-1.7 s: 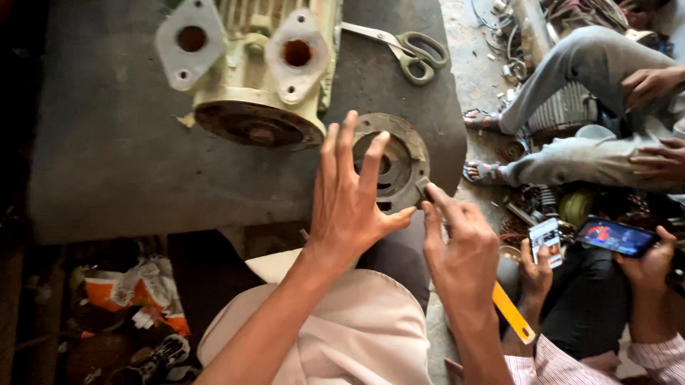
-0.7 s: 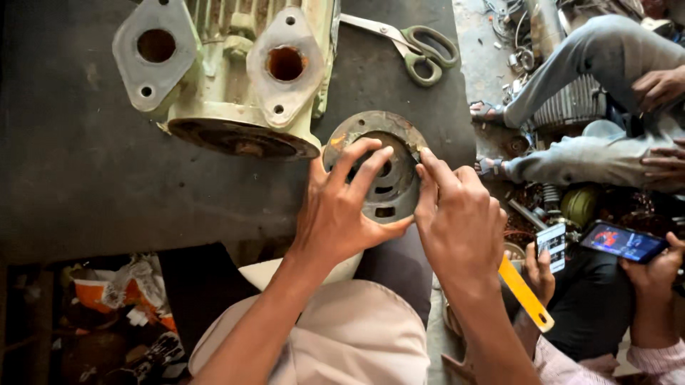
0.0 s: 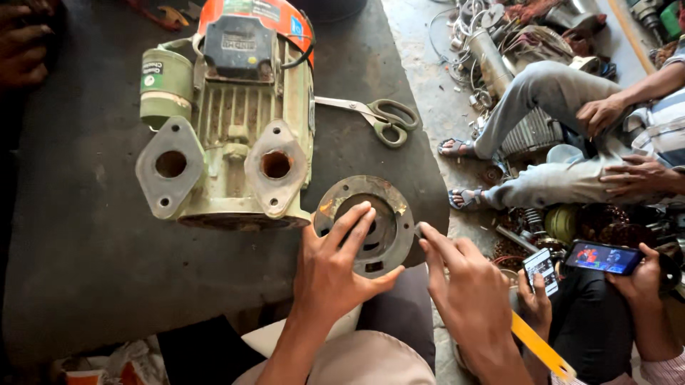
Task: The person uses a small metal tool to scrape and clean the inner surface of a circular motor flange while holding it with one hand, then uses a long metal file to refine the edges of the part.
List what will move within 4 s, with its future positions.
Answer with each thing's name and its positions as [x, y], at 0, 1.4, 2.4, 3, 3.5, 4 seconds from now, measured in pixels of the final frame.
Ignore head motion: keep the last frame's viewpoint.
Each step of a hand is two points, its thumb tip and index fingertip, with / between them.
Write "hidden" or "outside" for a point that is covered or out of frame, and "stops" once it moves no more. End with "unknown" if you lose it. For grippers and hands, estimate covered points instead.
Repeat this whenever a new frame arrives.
long yellow hacksaw blade: [518, 326] [497, 292] [506, 305] [503, 295] [491, 279] [507, 296]
right hand: [423, 248]/[422, 226] [412, 223]/[409, 204] [410, 222]/[410, 200] [409, 219]/[410, 202] [405, 205]/[403, 189] [415, 217]/[414, 199]

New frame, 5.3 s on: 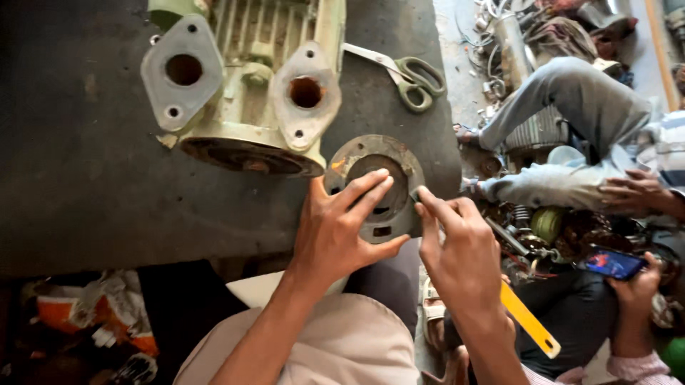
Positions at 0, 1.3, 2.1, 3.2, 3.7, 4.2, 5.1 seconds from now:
long yellow hacksaw blade: [507, 297] [494, 285] [496, 295] [501, 275] [499, 278] [495, 273] [488, 299]
left hand: [402, 237]/[388, 177] [397, 234]/[390, 182] [400, 236]/[392, 185] [402, 236]/[392, 186] [402, 234]/[390, 184] [401, 239]/[392, 188] [394, 245]/[390, 194]
right hand: [421, 202]/[421, 181] [417, 196]/[418, 177] [417, 202]/[418, 184] [423, 186]/[424, 169] [422, 183]/[425, 165] [423, 176]/[427, 160] [437, 209]/[438, 183]

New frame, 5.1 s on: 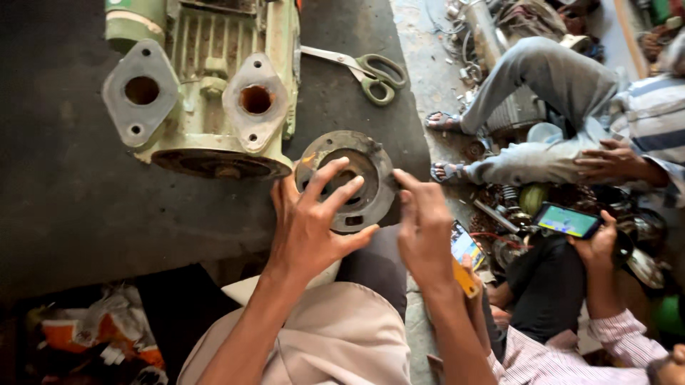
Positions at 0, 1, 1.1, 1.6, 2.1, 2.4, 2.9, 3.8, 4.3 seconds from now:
round gray metal flange plate: [346, 181] [367, 187] [368, 186] [364, 172] [362, 171] [356, 170] [359, 166] stops
long yellow hacksaw blade: [458, 272] [416, 202] [415, 202] [418, 219] [483, 265] [478, 263] [460, 269] [456, 267] [460, 278]
left hand: [367, 231]/[358, 183] [396, 226]/[346, 168] [399, 224]/[349, 163] [396, 216]/[365, 160] [397, 214]/[346, 149] [390, 213]/[344, 150] [389, 212]/[346, 150] stops
right hand: [404, 193]/[401, 168] [417, 209]/[420, 194] [417, 212]/[419, 197] [418, 224]/[419, 210] [418, 202]/[420, 191] [409, 189]/[411, 182] [409, 188]/[412, 184] [408, 181]/[411, 178] [409, 187]/[413, 185]

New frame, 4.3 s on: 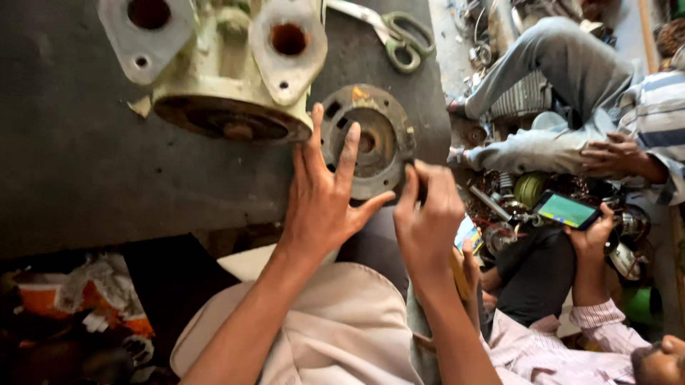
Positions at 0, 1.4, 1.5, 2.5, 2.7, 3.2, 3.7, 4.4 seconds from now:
long yellow hacksaw blade: [457, 267] [461, 279] [456, 284] [456, 273] [454, 281] [455, 270] [460, 287] [463, 263]

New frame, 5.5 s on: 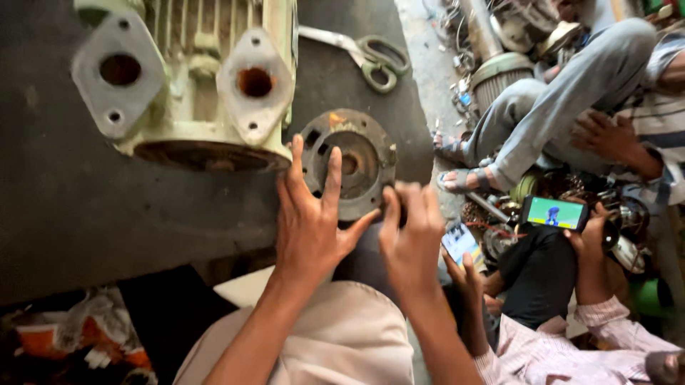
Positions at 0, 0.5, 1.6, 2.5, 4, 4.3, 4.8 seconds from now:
round gray metal flange plate: [346, 165] [348, 167] [347, 157] [352, 167] [359, 172] stops
long yellow hacksaw blade: [401, 214] [450, 290] [464, 307] [458, 272] [471, 98] [433, 157] [464, 100]
left hand: [373, 216]/[335, 144] [374, 217]/[339, 147] [373, 214]/[338, 141] [374, 223]/[343, 149] [379, 228]/[346, 160] stops
right hand: [391, 190]/[396, 186] [391, 188]/[395, 185] [377, 205]/[381, 190] [398, 171]/[399, 168] [448, 85]/[446, 76] [399, 156]/[400, 138] [435, 103]/[471, 71]

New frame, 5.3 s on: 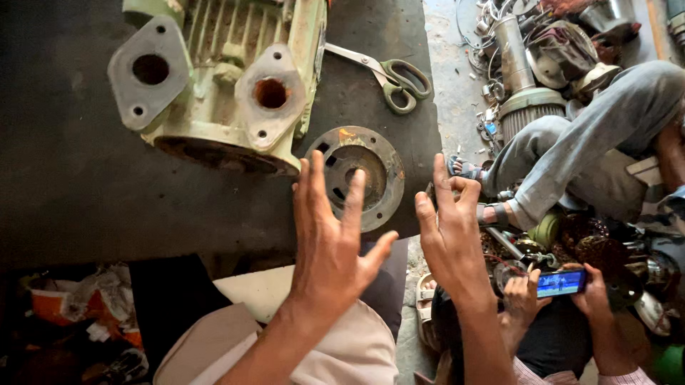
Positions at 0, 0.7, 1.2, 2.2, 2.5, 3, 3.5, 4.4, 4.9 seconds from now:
round gray metal flange plate: [353, 179] [370, 176] [362, 179] [362, 176] [367, 174] [368, 180] [366, 181] [357, 181] [358, 177]
long yellow hacksaw blade: [432, 197] [488, 310] [483, 333] [468, 315] [465, 312] [462, 306] [463, 318] [455, 245] [458, 249]
left hand: [393, 239]/[362, 169] [400, 221]/[388, 136] [407, 224]/[382, 137] [400, 213]/[385, 132] [397, 208]/[390, 129] [397, 209]/[386, 139] [390, 202]/[386, 131] [420, 194]/[411, 175] [415, 168]/[416, 147]
right hand: [422, 199]/[442, 156] [413, 208]/[412, 186] [413, 219]/[408, 197] [405, 203]/[407, 205] [405, 206]/[405, 201] [406, 205]/[407, 199] [409, 196]/[408, 189] [440, 224]/[446, 216] [442, 229]/[449, 222]

